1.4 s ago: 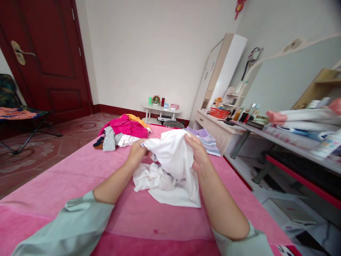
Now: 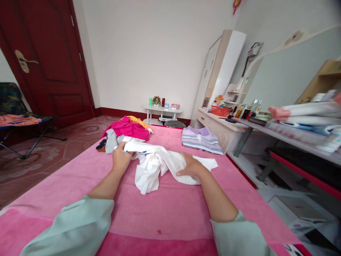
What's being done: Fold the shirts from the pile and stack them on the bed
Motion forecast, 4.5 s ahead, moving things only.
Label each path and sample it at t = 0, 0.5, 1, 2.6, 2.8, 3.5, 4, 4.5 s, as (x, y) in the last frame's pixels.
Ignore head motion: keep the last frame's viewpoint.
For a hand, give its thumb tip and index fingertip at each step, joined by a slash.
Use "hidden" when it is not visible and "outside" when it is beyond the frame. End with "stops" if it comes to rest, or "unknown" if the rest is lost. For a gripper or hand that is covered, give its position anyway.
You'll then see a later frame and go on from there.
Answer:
white T-shirt with blue print: (162, 161) (168, 136) (166, 136) (163, 187) (160, 187) (166, 177) (166, 172) (162, 172)
left hand: (132, 151)/(131, 146) (132, 129)/(124, 121) (154, 120)/(152, 104) (105, 208)/(112, 214) (102, 194)/(108, 205) (155, 161)/(157, 155) (148, 157)/(154, 154) (143, 153)/(145, 152)
right hand: (179, 175)/(182, 153) (232, 126)/(241, 120) unknown

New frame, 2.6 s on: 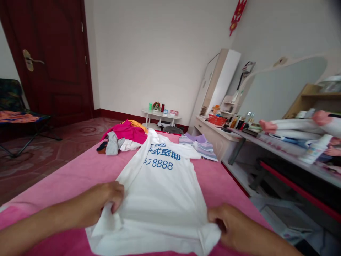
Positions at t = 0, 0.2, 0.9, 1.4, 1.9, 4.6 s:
white T-shirt with blue print: (161, 188) (159, 188) (163, 180) (163, 176) (160, 176) (172, 187)
left hand: (106, 207)/(113, 213) (104, 193)/(110, 204) (154, 165)/(155, 159) (147, 160)/(153, 158) (142, 156)/(144, 156) (128, 162)/(133, 158)
right hand: (218, 234)/(218, 235) (217, 224)/(210, 218) (191, 147)/(193, 149) (175, 139)/(175, 138) (159, 132)/(161, 128) (215, 184)/(214, 183)

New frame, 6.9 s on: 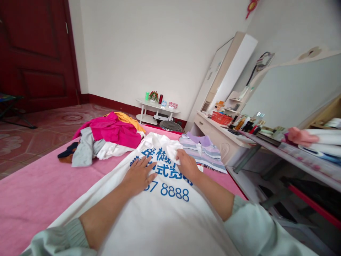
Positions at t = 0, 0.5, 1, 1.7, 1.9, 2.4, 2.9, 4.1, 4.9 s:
white T-shirt with blue print: (166, 199) (163, 199) (164, 200) (161, 197) (161, 197) (160, 197) (159, 196) (166, 200) (167, 200)
right hand: (181, 165)/(176, 159) (199, 156)/(193, 157) (193, 145)/(191, 141) (174, 143)/(175, 141) (175, 139)/(175, 134) (156, 142)/(163, 135) (150, 137)/(155, 128) (196, 160)/(196, 153) (223, 162)/(226, 159)

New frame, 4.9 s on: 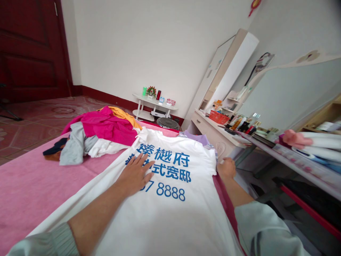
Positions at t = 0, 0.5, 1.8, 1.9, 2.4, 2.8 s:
white T-shirt with blue print: (163, 199) (158, 204) (150, 198) (151, 197) (150, 198) (151, 201)
left hand: (152, 173)/(155, 162) (152, 174)/(154, 163) (126, 143)/(131, 140) (137, 144)/(142, 138) (131, 131)/(131, 132) (150, 151)/(153, 144)
right hand: (219, 162)/(223, 158) (165, 180)/(170, 167) stops

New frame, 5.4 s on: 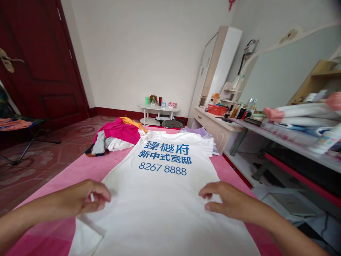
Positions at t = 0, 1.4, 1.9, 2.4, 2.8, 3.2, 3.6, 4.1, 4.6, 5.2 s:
white T-shirt with blue print: (163, 188) (150, 173) (168, 169) (172, 170) (173, 168) (173, 170) (175, 170) (176, 169) (176, 170) (173, 175)
left hand: (111, 196)/(113, 194) (90, 208)/(92, 212) (155, 197)/(155, 207) (168, 162)/(165, 153) (168, 162)/(164, 154) unknown
right hand: (207, 207)/(201, 199) (142, 131)/(144, 132) (166, 128)/(166, 132) unknown

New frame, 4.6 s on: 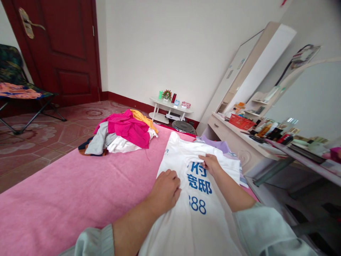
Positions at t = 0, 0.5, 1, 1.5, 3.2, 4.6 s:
white T-shirt with blue print: (190, 199) (190, 214) (198, 232) (199, 236) (190, 212) (188, 213)
left hand: (180, 189)/(179, 190) (168, 177)/(174, 172) (165, 191)/(167, 179) (163, 174)/(160, 175) (180, 200)/(183, 184) (187, 170)/(185, 165)
right hand: (199, 156)/(201, 154) (182, 216)/(178, 203) outside unknown

